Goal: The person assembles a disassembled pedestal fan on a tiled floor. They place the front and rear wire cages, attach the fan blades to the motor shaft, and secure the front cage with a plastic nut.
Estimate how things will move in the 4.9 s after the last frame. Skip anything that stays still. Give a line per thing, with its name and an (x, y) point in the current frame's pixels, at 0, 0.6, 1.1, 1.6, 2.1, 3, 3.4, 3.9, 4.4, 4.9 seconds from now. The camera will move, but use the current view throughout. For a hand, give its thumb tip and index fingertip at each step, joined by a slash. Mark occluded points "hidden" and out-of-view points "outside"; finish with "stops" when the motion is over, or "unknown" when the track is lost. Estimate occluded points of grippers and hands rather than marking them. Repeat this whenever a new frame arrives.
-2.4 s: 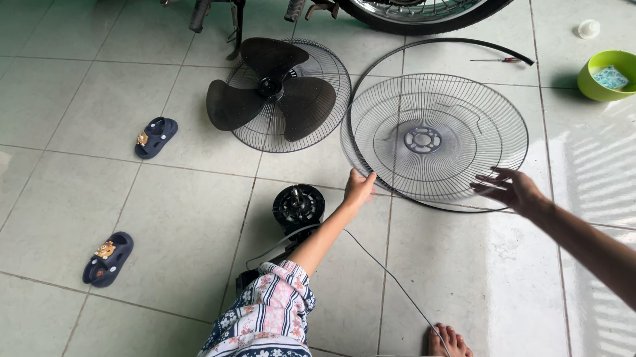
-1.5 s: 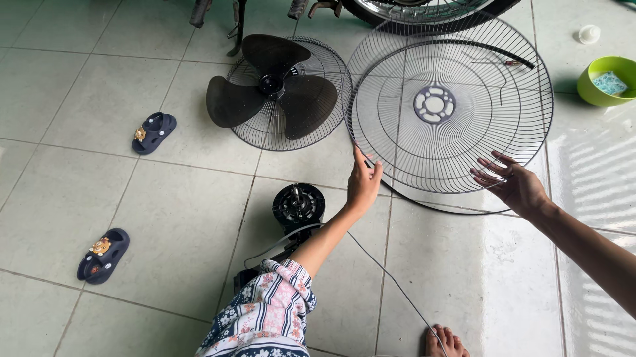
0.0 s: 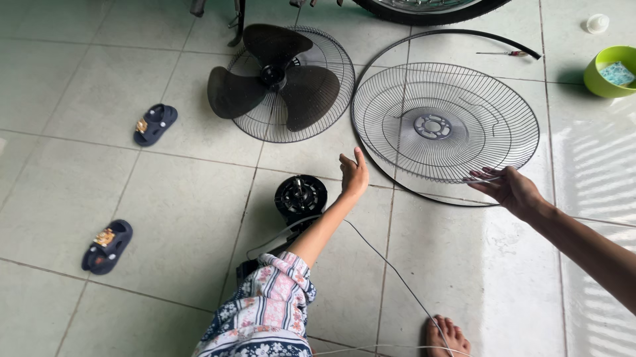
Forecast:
wire rear fan cage with purple hub: (435, 126) (415, 100) (359, 116) (306, 173) (292, 198) (300, 199) (302, 212) stops
left hand: (359, 149)/(341, 155) (330, 139)/(320, 138) (230, 149)/(233, 141) (158, 155)/(194, 162) (168, 184)/(189, 194) (180, 183)/(200, 192) (189, 195)/(206, 203) (193, 199)/(206, 216) (187, 190)/(200, 218) (200, 205)/(205, 210)
right hand: (502, 171)/(480, 170) (501, 158)/(480, 145) (463, 174)/(437, 154) (422, 190)/(395, 180) (399, 200)/(375, 198) (403, 201)/(383, 200) (400, 214)/(382, 214) (403, 214)/(383, 216) (399, 192)/(379, 198) (392, 178)/(374, 190)

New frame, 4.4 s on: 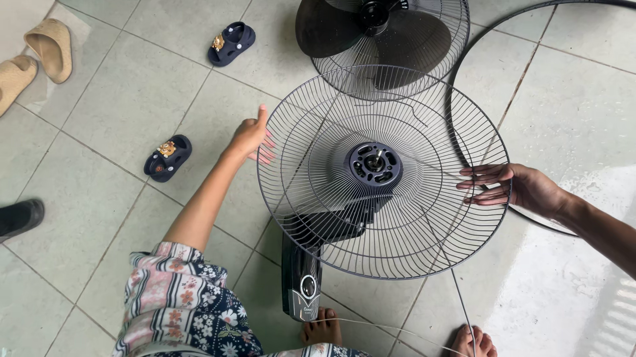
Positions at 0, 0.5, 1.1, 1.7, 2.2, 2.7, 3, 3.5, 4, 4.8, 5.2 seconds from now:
left hand: (265, 106)/(270, 138) (273, 125)/(277, 132) (279, 129)/(275, 144) (274, 122)/(271, 142) (274, 125)/(275, 143) (276, 128)/(276, 144) (275, 133)/(275, 147) (276, 129)/(274, 146) (281, 116)/(277, 130) (284, 112)/(270, 91) (370, 189)/(358, 136)
right hand: (496, 173)/(465, 172) (494, 155)/(463, 161) (489, 134)/(460, 149) (488, 123)/(458, 139) (486, 123)/(459, 137) (481, 129)/(460, 142) (478, 134)/(457, 148) (478, 144)/(458, 155) (481, 149)/(465, 159) (480, 154)/(467, 160) (482, 164)/(469, 167)

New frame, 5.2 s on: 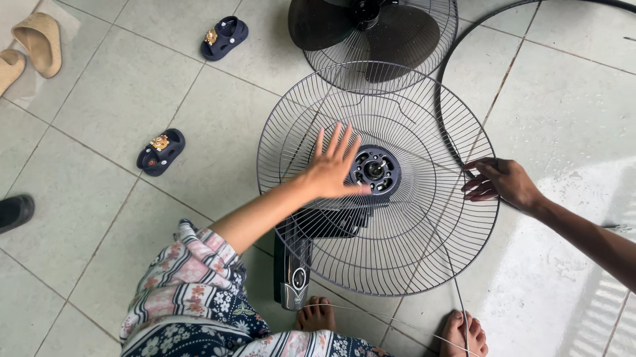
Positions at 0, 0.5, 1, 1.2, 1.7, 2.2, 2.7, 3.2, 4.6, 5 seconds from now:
wire rear fan cage with purple hub: (375, 172) (379, 175) (380, 173) (378, 176) (381, 177) (393, 181) (389, 180) (362, 155) stops
black fan body with motor: (320, 223) (320, 223) (320, 223) (320, 223) (320, 223) (338, 225) (337, 228) (327, 223) (325, 225) (325, 229)
left hand: (368, 189)/(357, 135) (373, 212)/(363, 144) (387, 184)/(382, 134) (396, 172)/(393, 163) (407, 173)/(395, 161) (402, 180)/(401, 178) (399, 173)/(395, 175) (352, 153)/(343, 117) (360, 191)/(337, 142) (359, 189)/(335, 143)
right hand: (481, 163)/(467, 166) (486, 169)/(472, 175) (480, 174)/(468, 182) (477, 172)/(468, 180) (481, 175)/(472, 177) (483, 197)/(479, 191) (484, 192)/(476, 180) (473, 144)/(463, 132) (467, 123)/(452, 114) (456, 114)/(443, 105)

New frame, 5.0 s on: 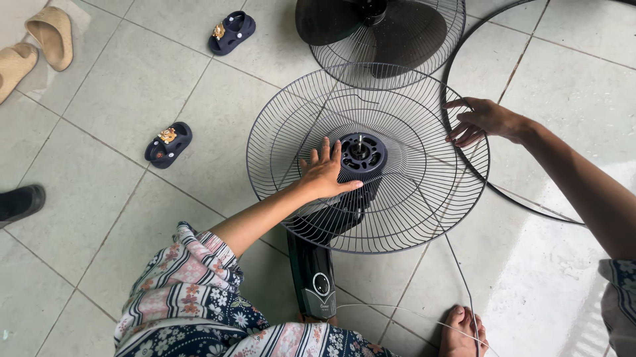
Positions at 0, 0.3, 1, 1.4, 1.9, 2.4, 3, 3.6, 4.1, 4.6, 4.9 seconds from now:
wire rear fan cage with purple hub: (362, 154) (363, 153) (366, 156) (367, 156) (366, 156) (364, 151) (363, 151) (369, 106) stops
black fan body with motor: (325, 223) (325, 222) (329, 224) (330, 224) (331, 224) (329, 222) (330, 222) (379, 172) stops
left hand: (360, 186)/(337, 141) (360, 185)/(340, 140) (362, 191)/(340, 142) (363, 193)/(340, 143) (363, 192)/(341, 143) (361, 185)/(339, 137) (361, 182)/(338, 136) (438, 103)/(408, 31) (604, 155)/(608, 93) outside outside
right hand: (458, 113)/(446, 105) (460, 118)/(447, 109) (463, 121)/(449, 112) (466, 119)/(451, 110) (464, 123)/(448, 115) (464, 116)/(451, 109) (463, 104)/(452, 106) (485, 87)/(467, 91) (563, 132)/(563, 129) (622, 268)/(620, 256) (612, 327)/(628, 315)

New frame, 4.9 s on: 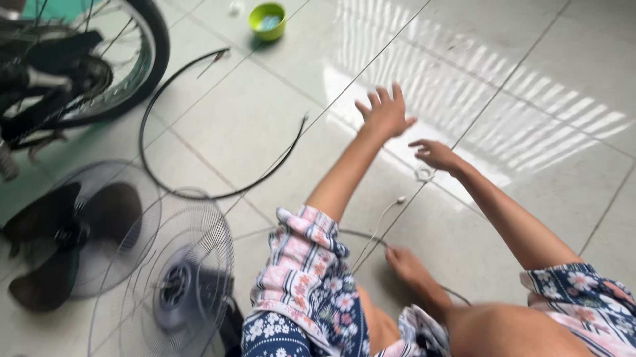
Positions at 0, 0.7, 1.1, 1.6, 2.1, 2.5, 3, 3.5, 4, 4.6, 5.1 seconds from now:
wire rear fan cage with purple hub: (172, 288) (172, 288) (172, 288) (172, 288) (172, 288) (182, 259) (194, 249) stops
white plastic lock nut: (424, 175) (421, 176) (360, 150) (237, 174) (158, 234) (159, 239) (154, 251) (159, 255) stops
left hand: (414, 120)/(392, 82) (385, 155)/(382, 123) (333, 143)/(316, 118) (205, 196)/(188, 188) (143, 275)/(107, 270) (162, 265)/(140, 257) (167, 262)/(156, 259) (196, 260)/(163, 260) (205, 259)/(167, 258) (208, 264)/(167, 259) (206, 267)/(166, 259)
right hand: (414, 155)/(407, 144) (426, 183)/(413, 168) (365, 162)/(354, 144) (248, 181)/(223, 165) (170, 240)/(147, 230) (174, 244)/(153, 241) (169, 253)/(150, 254) (172, 254)/(154, 256) (171, 257)/(154, 261) stops

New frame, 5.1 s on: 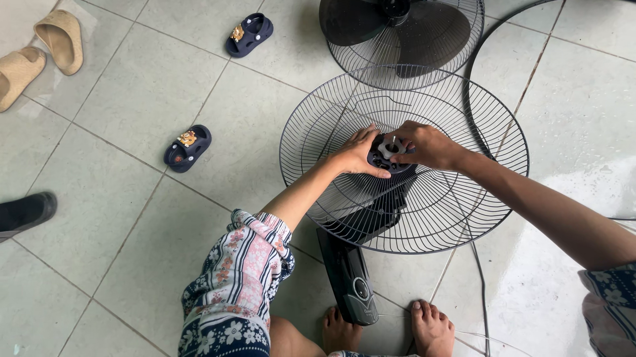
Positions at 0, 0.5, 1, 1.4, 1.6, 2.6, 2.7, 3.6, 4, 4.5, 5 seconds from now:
right hand: (395, 162)/(387, 140) (398, 165)/(387, 142) (400, 164)/(384, 146) (395, 168)/(385, 142) (392, 171)/(389, 146) (395, 166)/(389, 143) (392, 169)/(398, 144) (384, 171)/(398, 142) (394, 172)/(379, 136) (384, 169)/(406, 145) (395, 168)/(389, 141)

